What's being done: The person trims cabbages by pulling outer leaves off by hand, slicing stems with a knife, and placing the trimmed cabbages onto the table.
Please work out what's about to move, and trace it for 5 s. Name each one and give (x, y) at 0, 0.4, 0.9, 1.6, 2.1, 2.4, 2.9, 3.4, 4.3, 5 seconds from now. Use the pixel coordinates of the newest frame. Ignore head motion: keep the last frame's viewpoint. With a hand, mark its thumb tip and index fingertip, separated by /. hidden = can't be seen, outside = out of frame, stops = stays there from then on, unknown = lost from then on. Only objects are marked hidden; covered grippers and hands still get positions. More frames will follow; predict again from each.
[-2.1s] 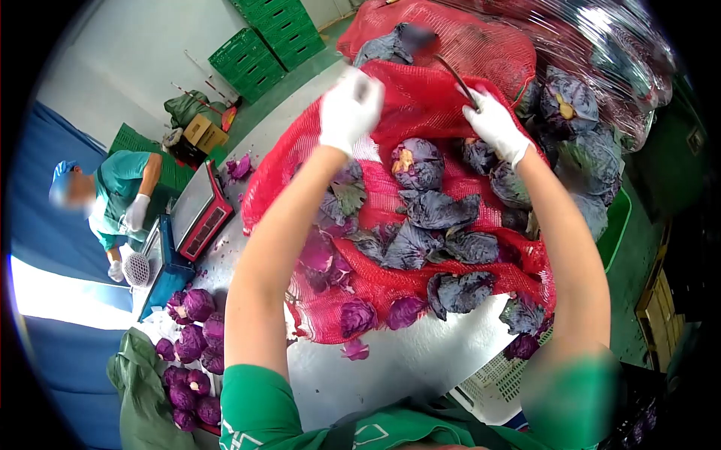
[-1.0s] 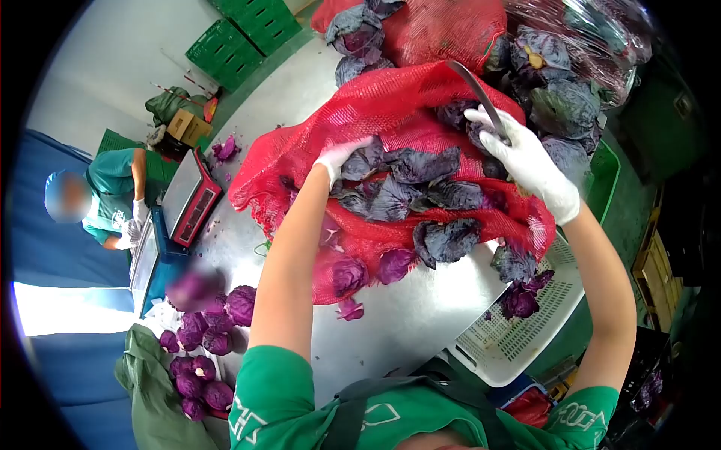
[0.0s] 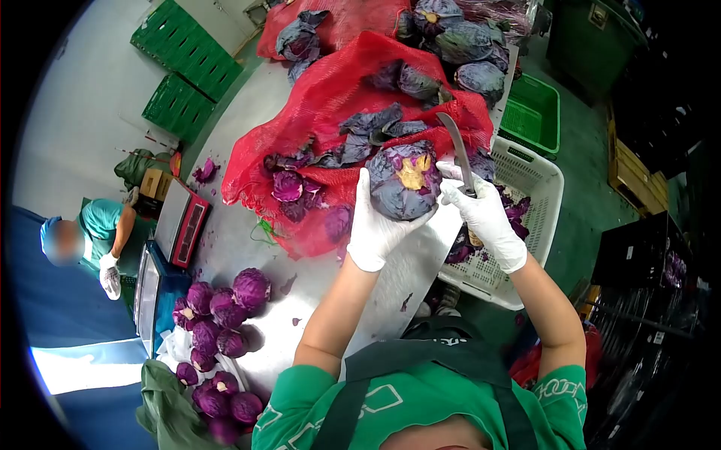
red cabbage head: (403, 181) (408, 207) (401, 245) (415, 239) (420, 247) (423, 244) (417, 250) (399, 261) (407, 260) (399, 252)
curved knife: (462, 157) (466, 178) (466, 186) (467, 192) (445, 237) (436, 248) (432, 247) (410, 237) (429, 212) (423, 209)
blue-gray cabbage leaf: hidden hidden hidden (442, 189) (510, 204) (510, 204) (510, 204) (510, 204) hidden hidden
left hand: (359, 169)/(404, 159) (363, 193)/(412, 185) (376, 231)/(401, 224) (415, 257)/(400, 211) (432, 263)/(404, 221) (432, 259)/(411, 216) (423, 268)/(402, 224) (395, 269)/(368, 242) (403, 266)/(389, 235) (405, 261)/(380, 234)
right hand: (441, 188)/(437, 167) (442, 212)/(441, 189) (406, 273)/(416, 230) (449, 198)/(445, 198) (454, 259)/(457, 254) (449, 269)/(453, 268) (443, 268)/(440, 257) (424, 258)/(416, 239) (434, 220)/(436, 217) (418, 252)/(413, 231)

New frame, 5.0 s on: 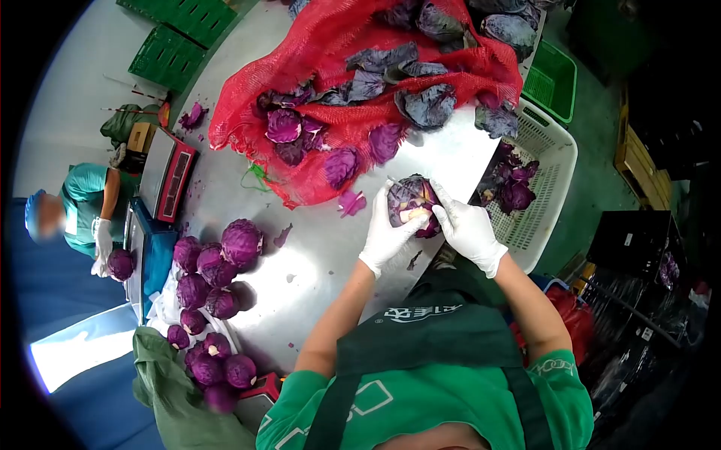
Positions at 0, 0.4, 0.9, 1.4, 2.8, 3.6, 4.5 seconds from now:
red cabbage head: (413, 206) (420, 203) (417, 193) (421, 192) (430, 188) stops
curved knife: (440, 160) (436, 158) hidden hidden hidden (433, 174) (434, 172)
left hand: (421, 217)/(391, 184) (423, 216)/(397, 175) (425, 195)/(404, 164) (424, 189)/(395, 155) (425, 190)/(415, 157) (445, 205)/(412, 159) (446, 203)/(410, 158)
right hand: (436, 208)/(432, 183) (448, 169)/(448, 162) (440, 187)/(433, 166) (449, 175)/(443, 155) (469, 152)/(473, 132) (450, 189)/(447, 163) (453, 189)/(450, 166)

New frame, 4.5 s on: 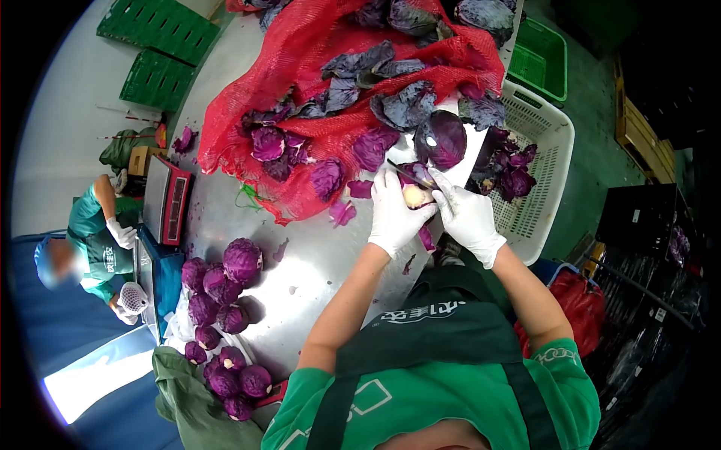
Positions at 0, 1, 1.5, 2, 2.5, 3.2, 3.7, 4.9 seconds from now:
red cabbage head: (413, 191) (423, 195) (412, 191) (416, 190) (422, 189) (413, 191) (428, 190) (432, 194)
curved knife: (415, 178) (419, 167) (431, 158) (429, 160) (426, 165) (441, 168) (432, 159) (440, 158)
left hand: (432, 207)/(390, 164) (438, 209)/(402, 162) (426, 214)/(387, 152) (429, 214)/(391, 152) (440, 210)/(401, 156) (431, 216)/(388, 158) (444, 214)/(409, 158) (444, 218)/(412, 161)
right hand: (436, 193)/(431, 169) (445, 187)/(446, 173) (426, 187)/(431, 170) (432, 186)/(435, 165) (440, 184)/(439, 166) (440, 186)/(443, 166) (446, 185)/(444, 167) (452, 182)/(453, 176)

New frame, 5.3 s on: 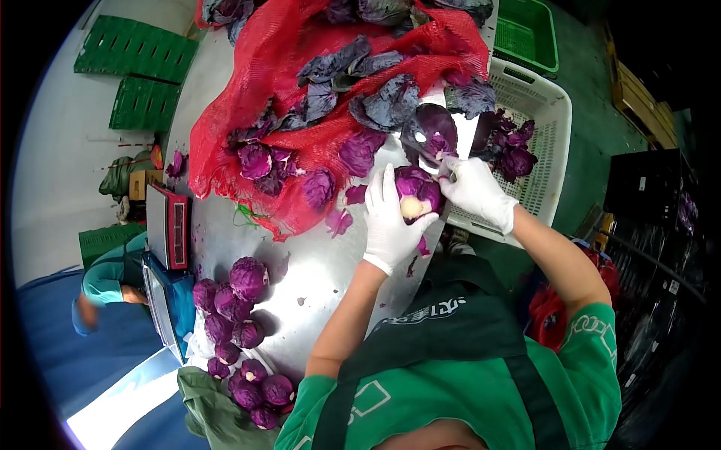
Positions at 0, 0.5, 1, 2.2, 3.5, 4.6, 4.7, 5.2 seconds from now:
red cabbage head: (415, 195) (401, 205) (408, 203) (400, 204) (403, 212) (387, 217) (391, 219) (390, 227)
curved knife: (428, 156) (406, 176) (405, 167) (406, 200) hidden hidden hidden hidden
purple cabbage leaf: hidden hidden hidden hidden hidden (351, 218) (352, 220) (386, 201)
left hand: (431, 217)/(386, 164) (415, 224)/(360, 175) (417, 223)/(386, 177) (406, 213)/(384, 181) (413, 216)/(398, 181) (392, 215)/(370, 184) (397, 220)/(370, 188) (397, 234)/(363, 199)
right hand: (442, 179)/(443, 173) (418, 194)/(416, 179) (411, 201)/(399, 161) (425, 208)/(424, 189) (424, 195)/(428, 184) (398, 217)/(392, 188) (402, 216)/(397, 191) (441, 134)/(450, 137)

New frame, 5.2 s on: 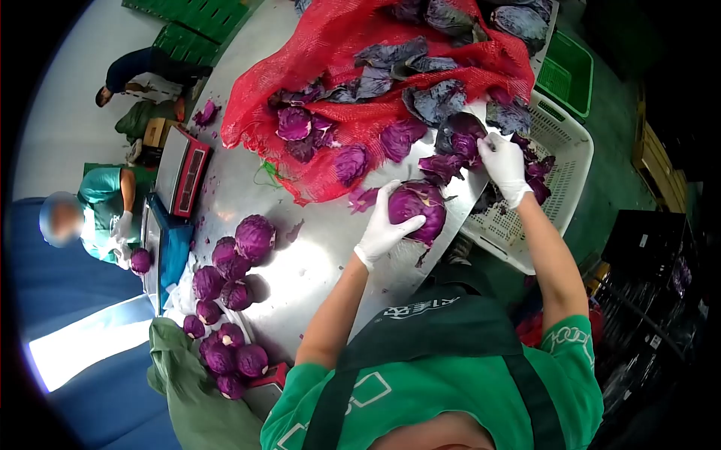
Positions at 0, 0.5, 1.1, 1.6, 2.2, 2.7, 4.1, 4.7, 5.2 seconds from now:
red cabbage head: (416, 211) (423, 212) (410, 207) (415, 222) (394, 216) (391, 207) (402, 215) (403, 214) (372, 232)
curved knife: hidden (415, 193) (433, 189) (420, 187) (409, 195) (399, 203) hidden (410, 167) (434, 131)
large dark purple cabbage leaf: (460, 135) (460, 135) (460, 135) (460, 135) (460, 135) (499, 125) (509, 119) stops
broad purple cabbage leaf: hidden hidden hidden hidden hidden hidden hidden (427, 193) (441, 161)
left hand: (422, 219)/(396, 180) (435, 220)/(415, 174) (385, 193)/(404, 187) (424, 236)/(401, 189) (397, 213)/(380, 183) (365, 196)/(362, 188) (407, 229)/(386, 192) (415, 235)/(387, 192) (387, 255)/(346, 222)
right hand: (479, 140)/(485, 145) (444, 203)/(446, 194) (431, 218)/(440, 180) (448, 180)/(446, 175) (424, 177)/(426, 173) (399, 222)/(408, 188) (457, 145)/(463, 120) (421, 175)/(426, 169) (436, 140)/(449, 119)

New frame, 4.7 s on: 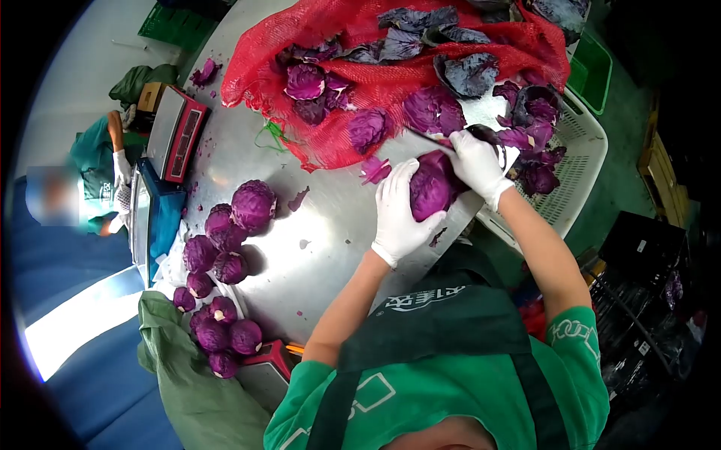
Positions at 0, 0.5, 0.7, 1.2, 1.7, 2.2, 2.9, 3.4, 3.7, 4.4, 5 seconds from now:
red cabbage head: (428, 189) (390, 206) (399, 199) (408, 202) (410, 202) (412, 204) (393, 179) (410, 191) (413, 192) (384, 216) (406, 202)
curved knife: (435, 139) (468, 104) (421, 163) (443, 171) (440, 174) (437, 182) (435, 177) (435, 163) (419, 180) (409, 179) (401, 178)
broad purple cabbage leaf: (446, 169) (468, 137) stops
small purple leaf piece: hidden hidden hidden hidden hidden hidden hidden hidden hidden (415, 181) (420, 167)
left hand: (438, 213)/(412, 164) (405, 233)/(362, 193) (417, 222)/(375, 181) (411, 208)/(393, 181) (399, 209)/(393, 183) (415, 219)/(399, 191) (414, 203)/(366, 158) (426, 216)/(387, 166) (430, 215)/(394, 169) (396, 244)/(356, 201) (424, 223)/(384, 175)
right hand: (446, 149)/(452, 143) (470, 114)/(487, 94) (425, 183)/(427, 164) (433, 194)/(434, 179) (425, 209)/(434, 177) (429, 213)/(435, 183) (425, 186)/(426, 166) (447, 189)/(443, 164) (434, 197)/(432, 168) (427, 175)/(421, 164) (414, 204)/(411, 175)

